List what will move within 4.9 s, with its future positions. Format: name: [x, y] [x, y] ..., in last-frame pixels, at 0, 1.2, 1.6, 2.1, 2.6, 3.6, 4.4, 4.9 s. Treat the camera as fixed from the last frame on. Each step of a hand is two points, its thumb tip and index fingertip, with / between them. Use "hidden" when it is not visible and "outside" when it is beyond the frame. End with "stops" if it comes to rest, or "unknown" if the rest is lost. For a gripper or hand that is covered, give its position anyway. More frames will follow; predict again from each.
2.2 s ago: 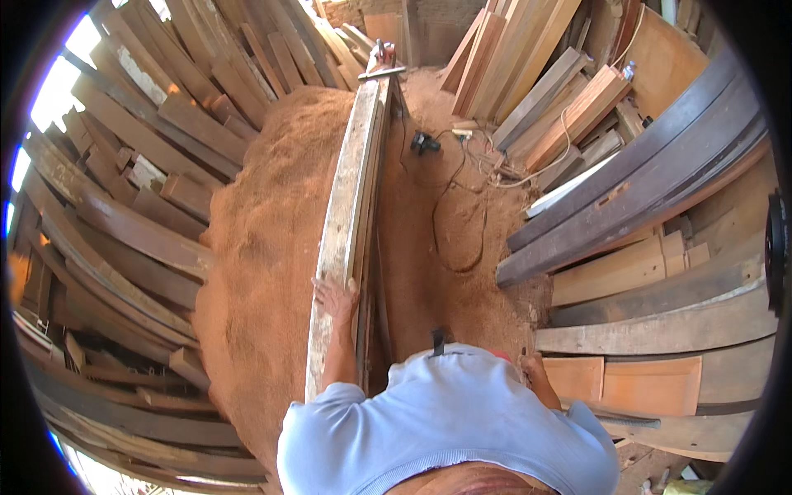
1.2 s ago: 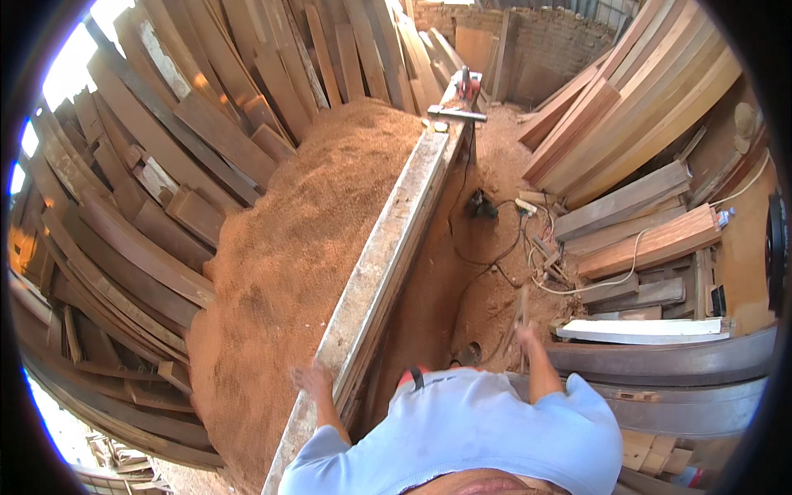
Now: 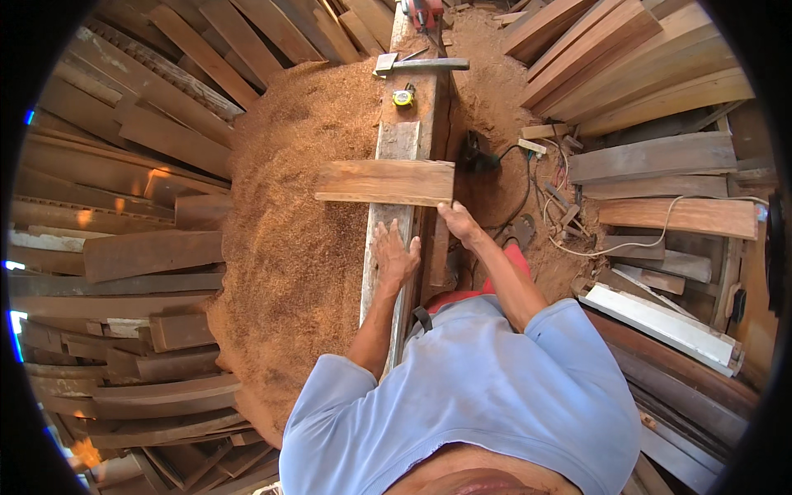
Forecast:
T-shaped wooden saw guide: [385, 182] [370, 171] stops
left hand: [417, 241]/[392, 220] [420, 234]/[407, 206] [419, 234]/[407, 206] [421, 235]/[411, 207] [421, 237]/[410, 206] [422, 248]/[412, 216] [430, 240]/[422, 215] [434, 256]/[424, 238]
right hand: [438, 201]/[438, 209] [411, 205]/[418, 207] [411, 207]/[417, 209] [414, 207]/[417, 210] [414, 204]/[418, 209] [488, 194]/[491, 192] [488, 193]/[495, 194] [488, 202]/[489, 200]

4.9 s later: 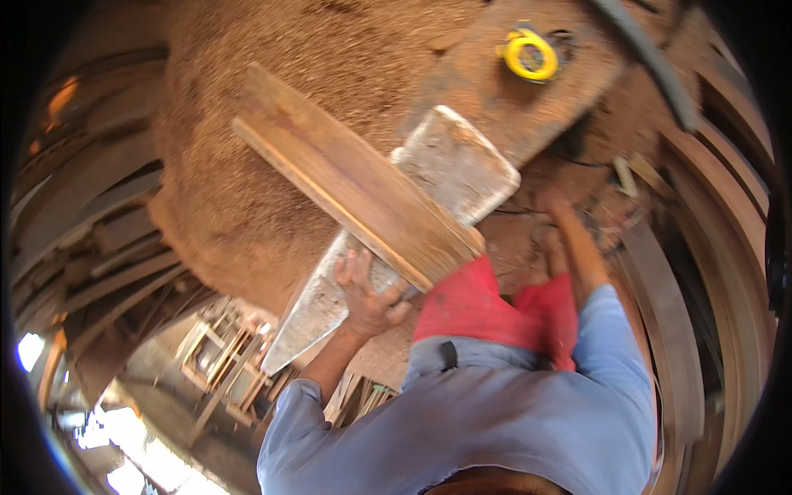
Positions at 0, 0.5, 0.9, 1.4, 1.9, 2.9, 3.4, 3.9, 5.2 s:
teal circular saw: [572, 127] [575, 129] [577, 131] [577, 262] [582, 330] [530, 438] [510, 470] [534, 477] [441, 400]
left hand: [404, 301]/[404, 281] [402, 312]/[401, 299] [399, 302]/[400, 283] [403, 281]/[410, 255] [410, 277]/[416, 252] [418, 275]/[426, 253] [409, 268]/[415, 241] [411, 268]/[417, 242] [410, 280]/[363, 233]
right hand: [534, 195]/[538, 189] [541, 144]/[545, 139] [567, 155]/[571, 150] [563, 248]/[565, 256] [568, 317]/[571, 311] [544, 387]/[567, 360] [528, 404]/[538, 377] [541, 408]/[554, 385] [490, 365]/[496, 347]

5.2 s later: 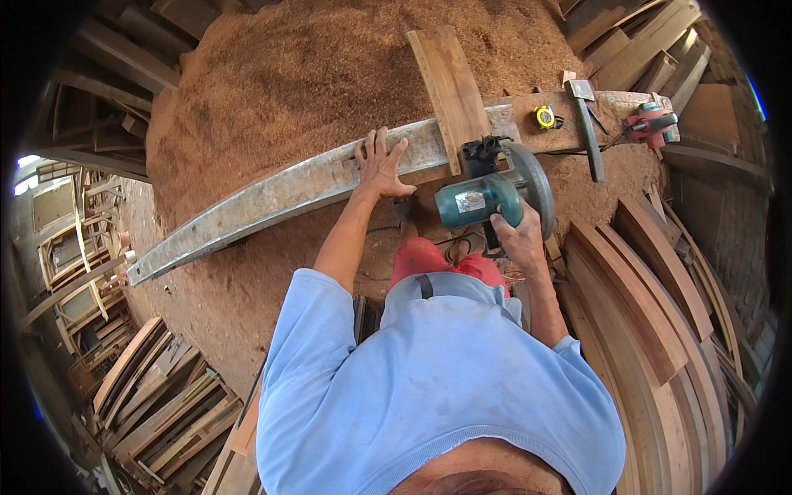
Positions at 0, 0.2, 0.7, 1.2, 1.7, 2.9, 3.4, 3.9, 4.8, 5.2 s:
teal circular saw: [497, 192] [490, 191] [484, 183] [480, 165] [477, 143] [466, 114] [461, 106] [458, 92] [544, 199] [549, 263]
right hand: [495, 217]/[498, 210] [486, 219]/[488, 208] [481, 212]/[481, 199] [477, 193]/[477, 178] [473, 173]/[472, 159] [463, 139]/[467, 133] [456, 125]/[459, 118] [446, 106]/[447, 99] [533, 220]/[540, 202] [544, 264]/[549, 259]

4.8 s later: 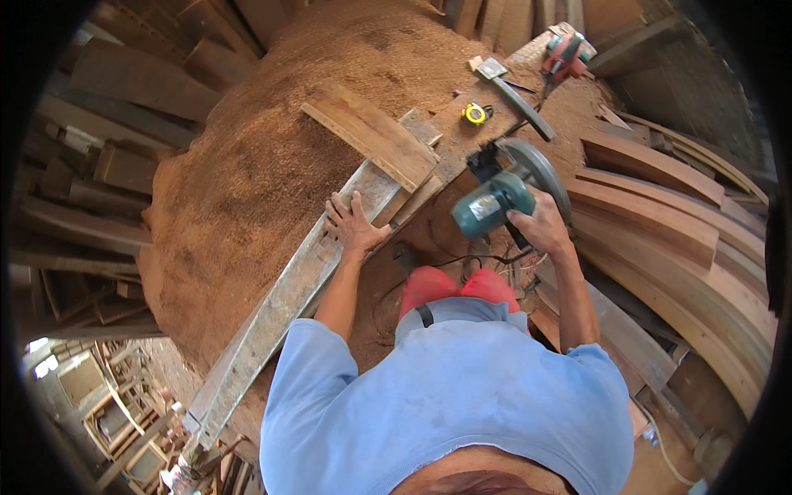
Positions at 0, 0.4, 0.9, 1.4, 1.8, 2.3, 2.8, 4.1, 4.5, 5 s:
long weathered white plank: [297, 288] [299, 282] [284, 296] [278, 303] [278, 298] [282, 290] [298, 290] [264, 343] [268, 345] [261, 338]
teal circular saw: [511, 192] [550, 238] [547, 196] [542, 188] [532, 184] [515, 178] [486, 168] hidden hidden hidden
small white wood offcut: [421, 127] [421, 127] [421, 127] [421, 127] [421, 127] [421, 127] [421, 127] [300, 213] [119, 373] hidden
left hand: [386, 228]/[354, 192] [383, 232]/[353, 192] [364, 252]/[338, 207] [362, 264]/[343, 207] [366, 260]/[347, 202] [371, 258]/[349, 202] [388, 245]/[356, 203] [401, 192]/[383, 175] [402, 193]/[366, 164] [386, 205]/[357, 172]
right hand: [512, 214]/[510, 195] [547, 241]/[549, 234] [544, 207]/[545, 203] [544, 188]/[545, 188] [521, 198]/[523, 197] [503, 202]/[504, 199] [451, 136]/[450, 119] [287, 217]/[284, 199] [146, 301]/[136, 287] [326, 187]/[328, 179]

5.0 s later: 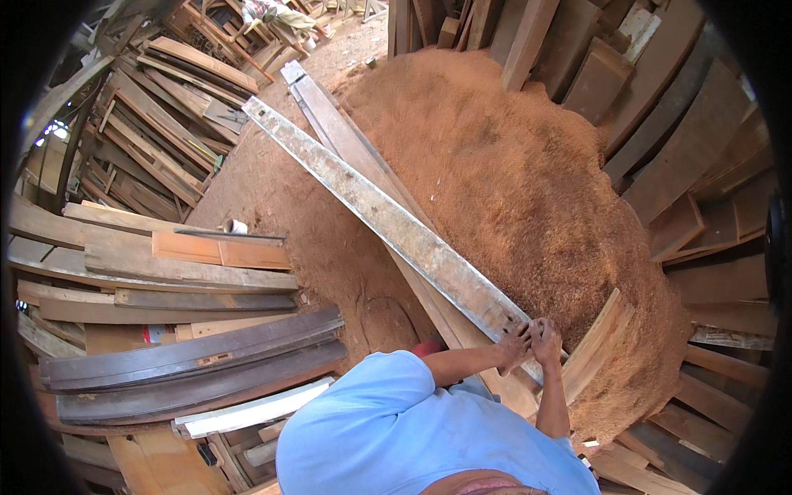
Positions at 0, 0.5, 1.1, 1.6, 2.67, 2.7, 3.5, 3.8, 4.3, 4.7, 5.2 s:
long weathered white plank: [394, 225] [391, 229] [391, 224] [423, 258] [411, 226] [403, 231] [395, 222] [388, 213] [384, 203] [382, 196] [353, 176]
left hand: [499, 373]/[535, 349] [488, 383]/[526, 359] [488, 382]/[523, 359] [510, 374]/[529, 341] [515, 369]/[541, 349] [512, 370]/[537, 349] [486, 378]/[497, 366] [417, 276]/[417, 280] [389, 215]/[383, 223] [387, 212]/[385, 219] [332, 172]/[344, 179]
right hand: [531, 326]/[537, 325] [517, 373]/[542, 344] [499, 395]/[535, 351] [509, 386]/[516, 379] [597, 303]/[607, 306] [589, 302]/[600, 307] [472, 310]/[496, 287] [474, 307]/[497, 287] [493, 318]/[512, 299] [497, 318]/[515, 301] [494, 322]/[516, 305]

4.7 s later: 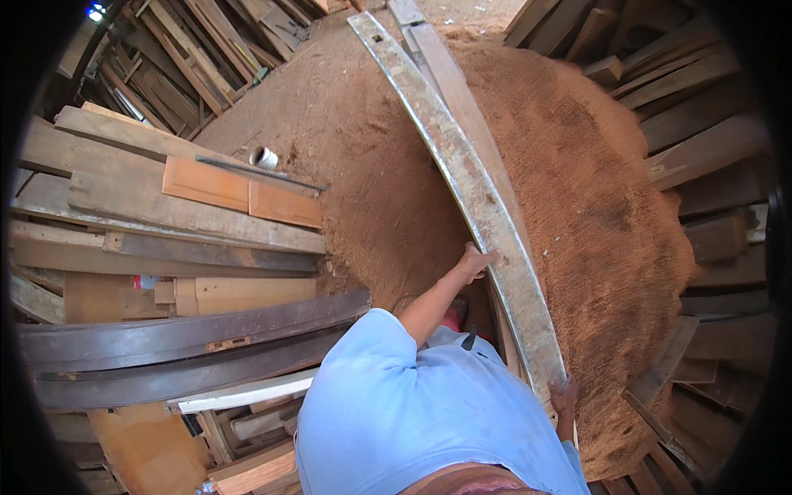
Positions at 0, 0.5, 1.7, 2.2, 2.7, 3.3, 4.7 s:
long weathered white plank: [489, 220] [464, 183] [444, 154] [449, 163] [454, 118] [536, 60] [175, 210]
left hand: [498, 250]/[483, 248] [443, 168]/[446, 176] [420, 129]/[442, 137] [417, 117]/[434, 126] [432, 81]/[459, 93] [484, 46]/[516, 62] [303, 162]/[310, 256]
right hand: [551, 384]/[568, 372] [547, 386]/[567, 374] [494, 256]/[514, 262] [483, 255]/[505, 262] [476, 244]/[500, 247] [453, 207]/[477, 214] [211, 103]/[166, 174]

